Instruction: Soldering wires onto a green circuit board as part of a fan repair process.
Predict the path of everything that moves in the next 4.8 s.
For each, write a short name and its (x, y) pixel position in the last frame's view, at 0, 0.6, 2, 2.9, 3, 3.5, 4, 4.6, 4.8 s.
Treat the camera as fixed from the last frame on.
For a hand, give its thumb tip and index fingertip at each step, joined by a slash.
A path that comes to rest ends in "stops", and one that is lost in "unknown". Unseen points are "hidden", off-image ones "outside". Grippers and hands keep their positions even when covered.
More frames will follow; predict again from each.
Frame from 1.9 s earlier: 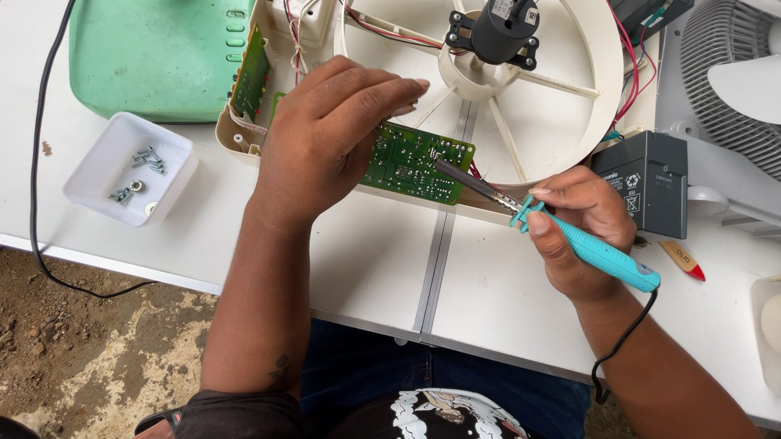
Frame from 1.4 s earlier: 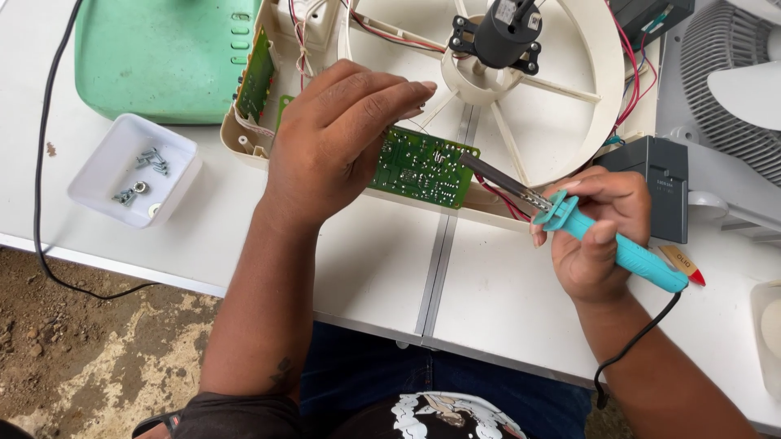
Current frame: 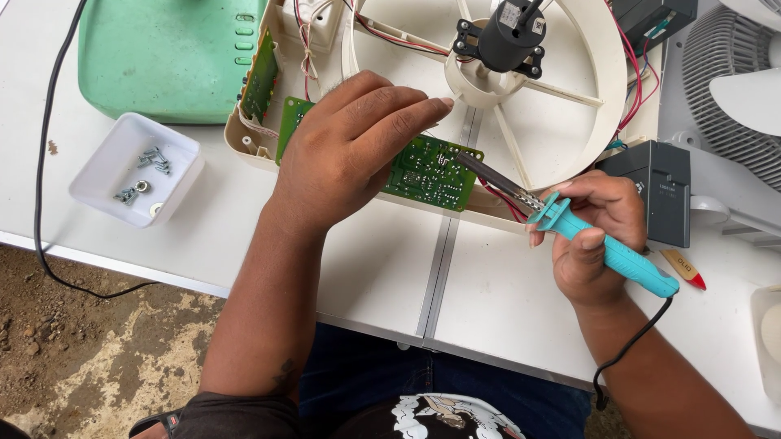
right hand: (591, 238)/(568, 194) (568, 232)/(560, 197) (572, 228)/(565, 199) (547, 222)/(555, 209) (547, 219)/(557, 207) (571, 219)/(567, 199) (580, 226)/(568, 195) (580, 239)/(564, 197) (567, 229)/(563, 198)

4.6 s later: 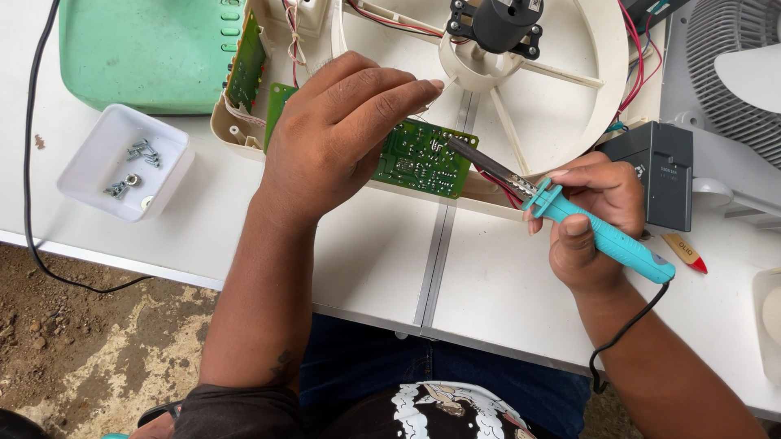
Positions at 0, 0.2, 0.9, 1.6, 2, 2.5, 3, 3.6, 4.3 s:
turquoise soldering iron: (560, 207) (559, 208) (558, 210) (559, 208) (550, 214) (544, 221) (544, 221) (547, 220) (558, 213)
left hand: (388, 85)/(430, 83) (389, 84)/(431, 83) (390, 86)/(432, 84) (389, 84)/(432, 81) (389, 84)/(431, 83) (388, 84)/(430, 83) (394, 89)/(428, 84) (371, 77)/(416, 73) (393, 85)/(430, 78)
right hand: (578, 225)/(562, 182) (564, 215)/(561, 183) (562, 213)/(559, 184) (573, 219)/(562, 182) (542, 211)/(554, 190) (534, 219)/(549, 201) (533, 217)/(547, 200) (541, 214)/(552, 198) (561, 219)/(572, 191)

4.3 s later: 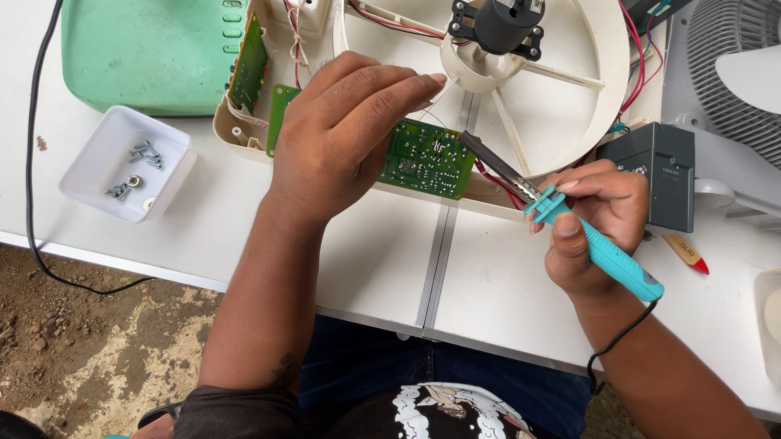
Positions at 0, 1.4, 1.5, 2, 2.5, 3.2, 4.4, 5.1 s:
turquoise soldering iron: (560, 215) (542, 212) (540, 211) (548, 216) (545, 221) (561, 217) (561, 220) (575, 215)
right hand: (564, 221)/(574, 192) (526, 215)/(554, 195) (525, 217)/(549, 196) (543, 226)/(562, 198) (539, 217)/(555, 200) (565, 216)/(573, 196) (563, 215)/(573, 199) (583, 208)/(588, 194)

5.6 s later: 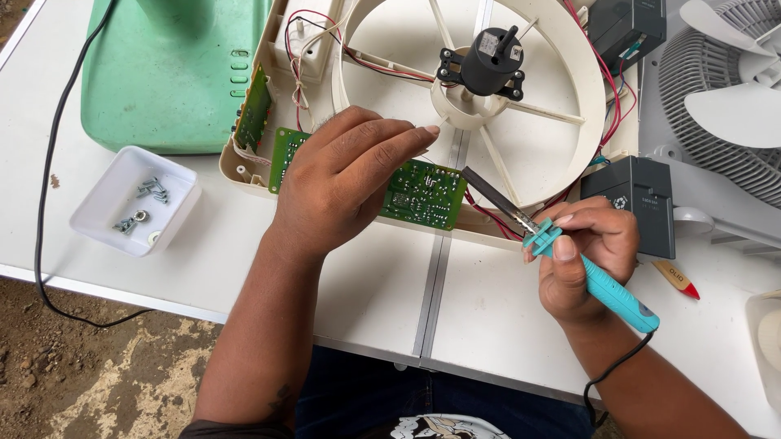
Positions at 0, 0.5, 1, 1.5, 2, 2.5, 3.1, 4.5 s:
turquoise soldering iron: (559, 246) (556, 249) (556, 250) (545, 255) stops
right hand: (562, 239)/(569, 227) (561, 241)/(567, 227) (558, 243)/(565, 228) (543, 244)/(553, 232) stops

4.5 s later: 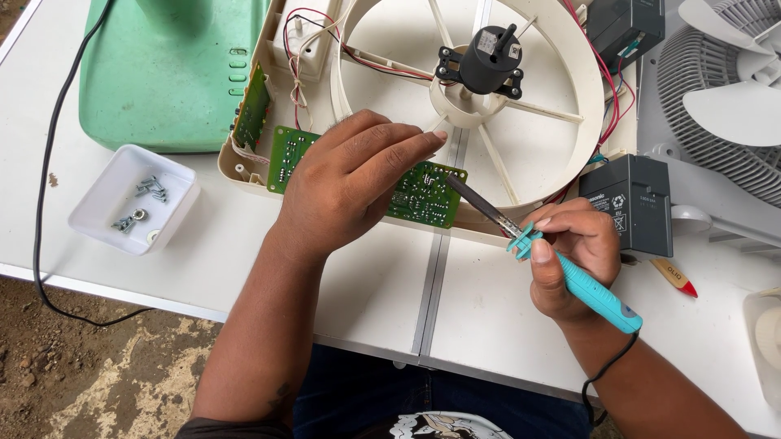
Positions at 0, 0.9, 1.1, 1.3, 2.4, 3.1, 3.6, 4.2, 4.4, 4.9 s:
left hand: (399, 144)/(437, 134) (396, 142)/(435, 133) (406, 149)/(438, 134) (408, 151)/(437, 137) (404, 150)/(434, 136) (408, 152)/(435, 133) (421, 157)/(444, 139) (417, 158)/(444, 142) stops
right hand: (538, 241)/(549, 229) (570, 250)/(570, 226) (560, 245)/(563, 229) (568, 246)/(568, 229) (567, 253)/(572, 226) (572, 258)/(573, 225) (570, 254)/(573, 224) (554, 237)/(565, 222) (553, 233)/(563, 224) (548, 240)/(560, 233)

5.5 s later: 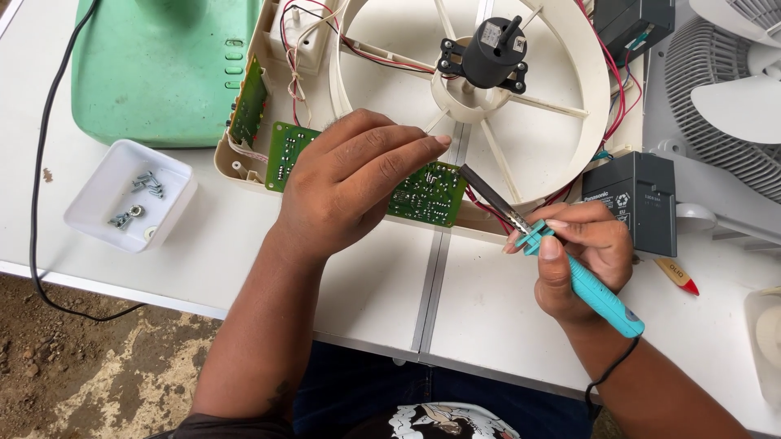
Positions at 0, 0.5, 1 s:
turquoise soldering iron: (550, 249) (568, 249) (584, 251)
left hand: (411, 153)/(440, 137) (416, 155)/(446, 137) (427, 148)/(464, 132)
right hand: (549, 240)/(561, 232) (582, 251)/(589, 224) (615, 314)/(579, 233)

